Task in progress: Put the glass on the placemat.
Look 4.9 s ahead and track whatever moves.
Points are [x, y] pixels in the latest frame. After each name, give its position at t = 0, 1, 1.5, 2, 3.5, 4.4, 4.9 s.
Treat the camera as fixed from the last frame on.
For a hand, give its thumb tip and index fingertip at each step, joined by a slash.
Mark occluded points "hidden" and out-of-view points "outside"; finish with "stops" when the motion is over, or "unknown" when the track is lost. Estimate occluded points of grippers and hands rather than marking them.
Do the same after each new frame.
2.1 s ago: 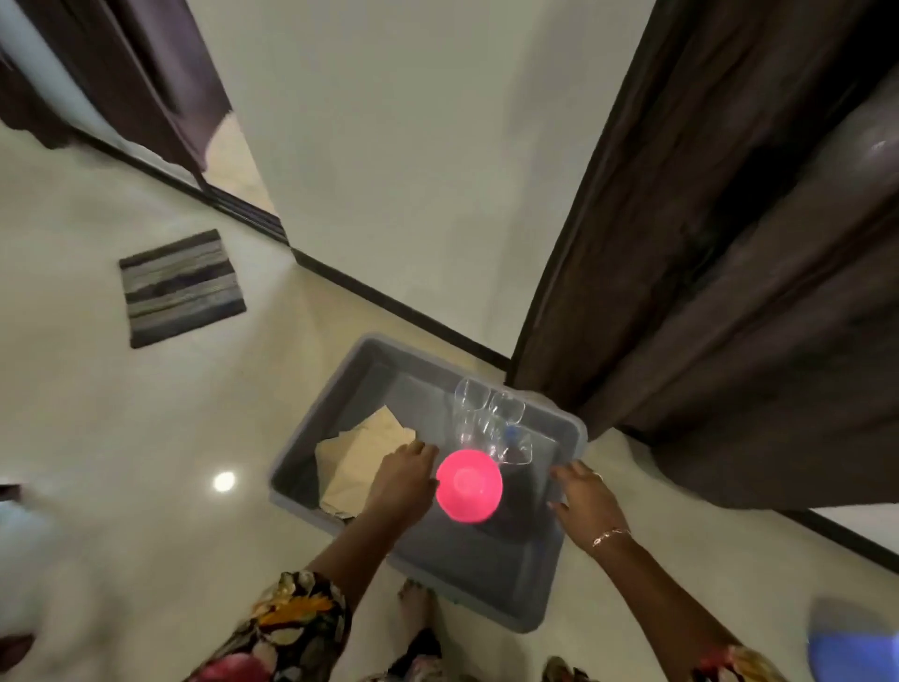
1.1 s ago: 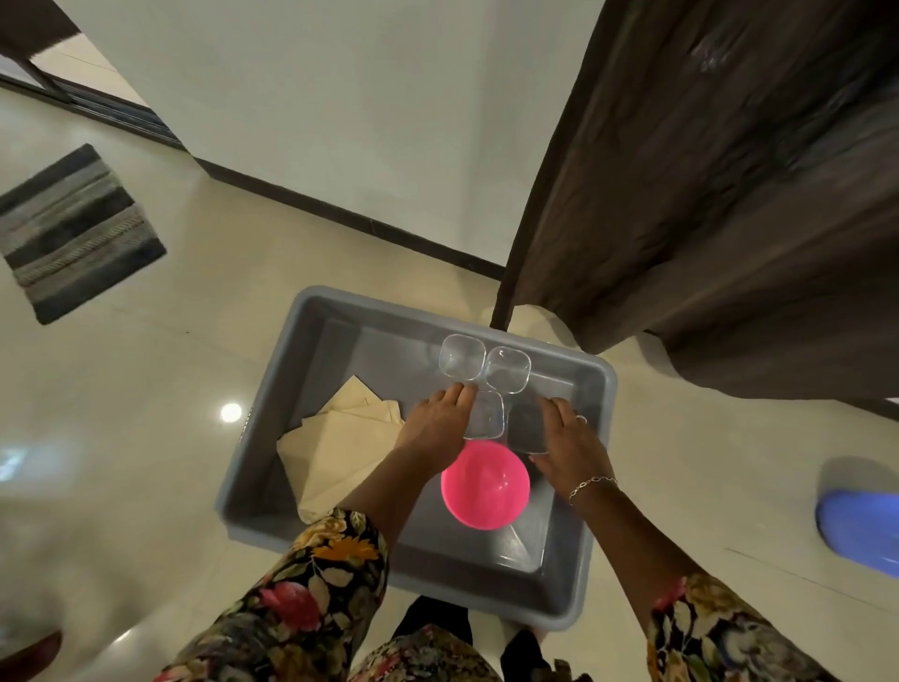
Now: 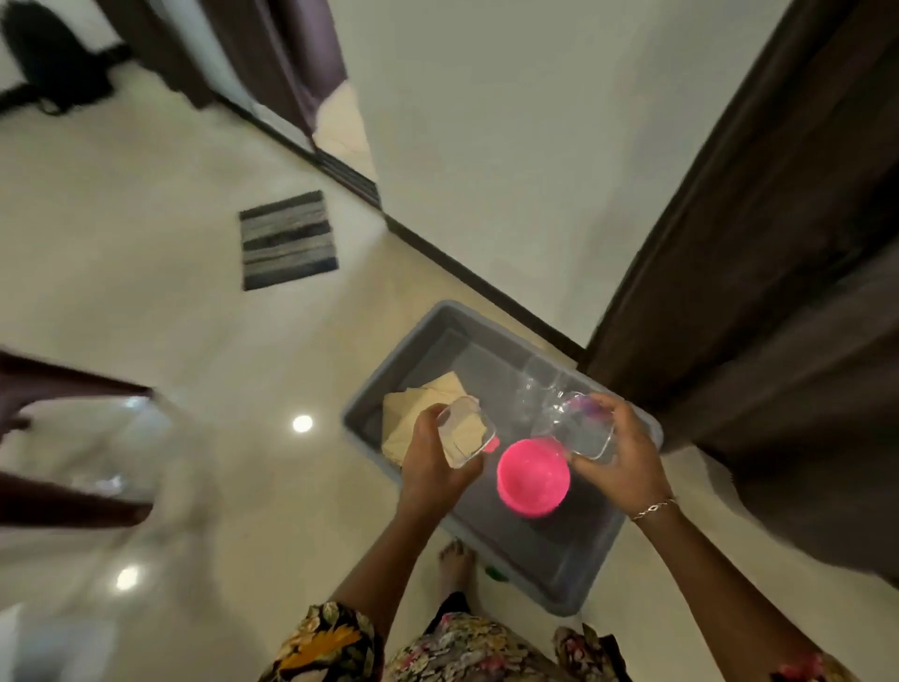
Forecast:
clear drinking glass: [580, 425] hidden hidden outside outside stops

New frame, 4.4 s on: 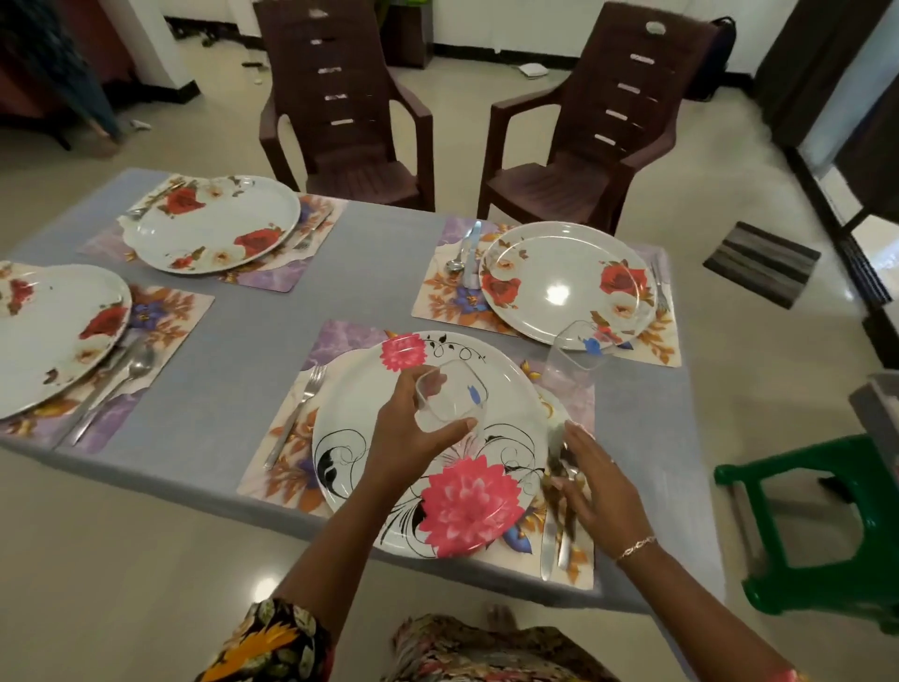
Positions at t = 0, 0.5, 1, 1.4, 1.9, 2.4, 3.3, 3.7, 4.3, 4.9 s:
clear drinking glass: [452, 401] [293, 416] outside [32, 313] [103, 260] [119, 268] [115, 276] [115, 276] hidden hidden
left hand: [479, 422]/[444, 374] [335, 432]/[304, 384] outside [15, 373]/[3, 335] [55, 330]/[56, 302] [64, 322]/[77, 295] [63, 342]/[86, 315] [80, 357]/[107, 327] [280, 530]/[301, 523] [720, 657]/[738, 644]
right hand: [547, 470]/[557, 425] [312, 456]/[322, 376] outside/[27, 416] [67, 349]/[83, 294] [124, 296]/[149, 255] [135, 300]/[167, 265] [121, 431]/[125, 368] [120, 406]/[138, 378] outside/[375, 663] outside

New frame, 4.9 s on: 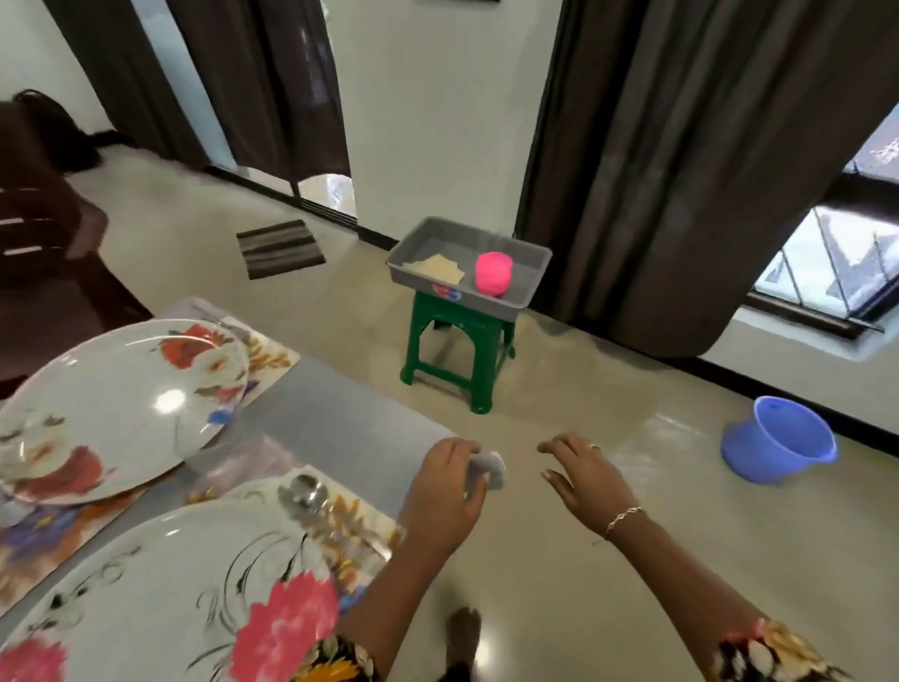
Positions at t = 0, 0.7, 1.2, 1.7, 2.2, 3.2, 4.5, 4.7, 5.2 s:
clear drinking glass: hidden [505, 245] [505, 245] [505, 245] [506, 244] [462, 184] [59, 176] [6, 190] outside
clear drinking glass: hidden [487, 241] [487, 241] [487, 241] [490, 245] [436, 191] [38, 240] [6, 242] outside
left hand: [482, 470]/[480, 452] [509, 279]/[499, 272] [519, 236]/[507, 230] [489, 227]/[482, 213] [488, 239]/[486, 227] [459, 178]/[433, 183] [49, 220]/[7, 226] [13, 216]/outside outside
right hand: [546, 475]/[543, 459] [551, 277]/[548, 280] [561, 231]/[558, 227] [517, 229]/[521, 223] [499, 243]/[508, 230] [463, 191]/[458, 170] [70, 187]/[28, 175] [23, 207]/outside outside

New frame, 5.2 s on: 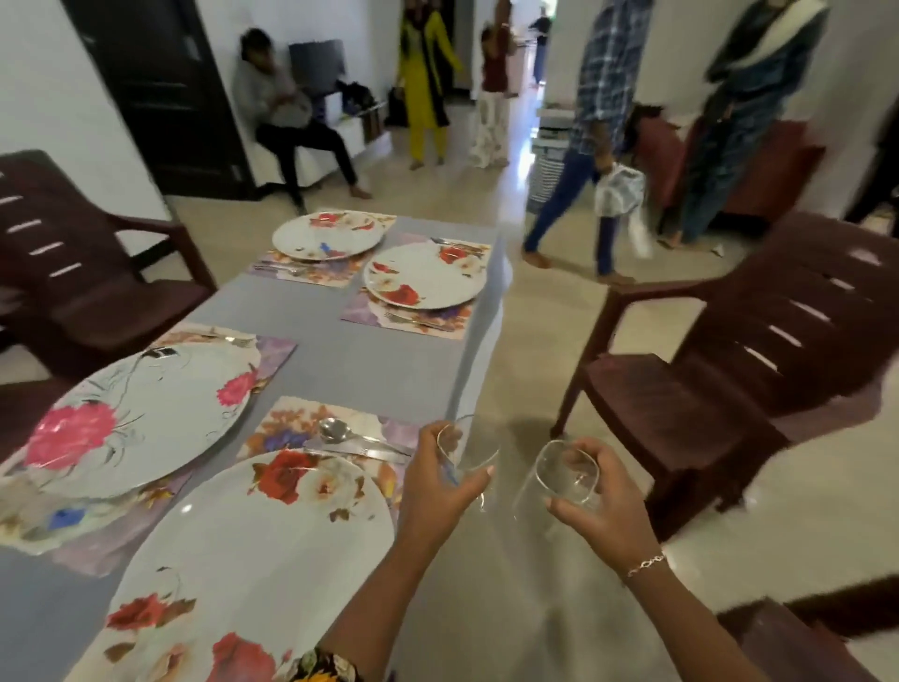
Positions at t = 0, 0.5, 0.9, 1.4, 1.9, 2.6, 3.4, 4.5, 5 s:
clear drinking glass: [559, 480] [409, 373] [323, 360] [268, 400] [258, 406] stops
clear drinking glass: [468, 453] [338, 385] [286, 404] [251, 427] [243, 428] [414, 263] [455, 196] [414, 210] [419, 204]
left hand: [499, 468]/[462, 428] [364, 385]/[314, 367] [312, 396]/[249, 406] [278, 416]/[219, 442] [271, 416]/[209, 445] [433, 265]/[395, 265] [445, 235]/[421, 237] [430, 258]/[409, 260] [445, 310]/[428, 316]
right hand: [544, 503]/[561, 446] [406, 389]/[402, 343] [328, 378]/[310, 340] [265, 408]/[253, 373] [258, 416]/[238, 376] [408, 310]/[396, 275] [447, 217]/[445, 203] [416, 237]/[414, 230] [423, 253]/[403, 244]

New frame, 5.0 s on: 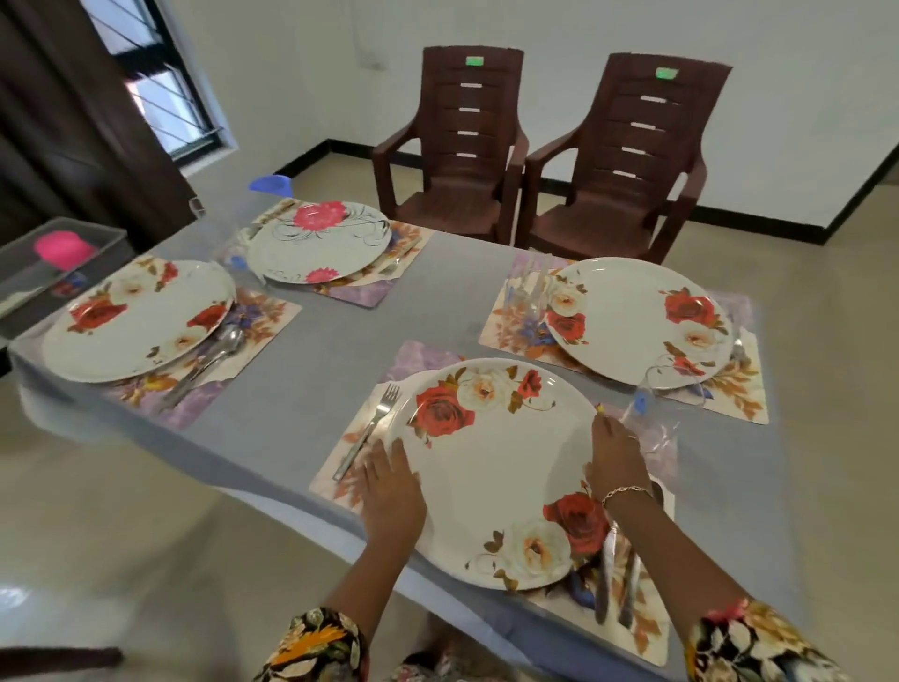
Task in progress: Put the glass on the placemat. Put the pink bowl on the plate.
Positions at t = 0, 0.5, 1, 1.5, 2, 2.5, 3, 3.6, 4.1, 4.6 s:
white plate with red roses: [494, 471] [491, 477] [490, 442] stops
left hand: [415, 481]/[395, 448] [403, 530]/[384, 470] [357, 523]/[346, 473] [117, 462]/[95, 435] outside outside outside outside outside [52, 240]/[58, 251]
right hand: [592, 456]/[600, 411] [583, 474]/[592, 427] [497, 491]/[489, 446] [227, 443]/[210, 418] [32, 394]/[31, 376] outside outside outside/[0, 228] [40, 222]/[56, 223] [70, 249]/[98, 251]

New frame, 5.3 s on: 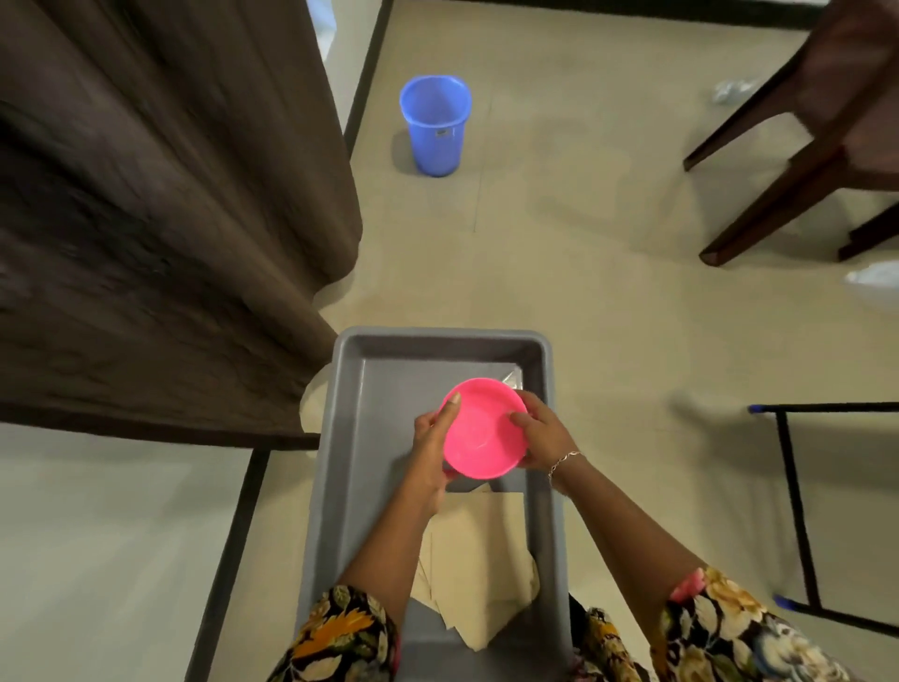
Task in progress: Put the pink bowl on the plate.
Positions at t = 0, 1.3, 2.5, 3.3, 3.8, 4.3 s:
stack of pink bowls: [483, 429] outside outside outside outside outside
pink plastic bowl: [483, 426] hidden outside outside outside outside

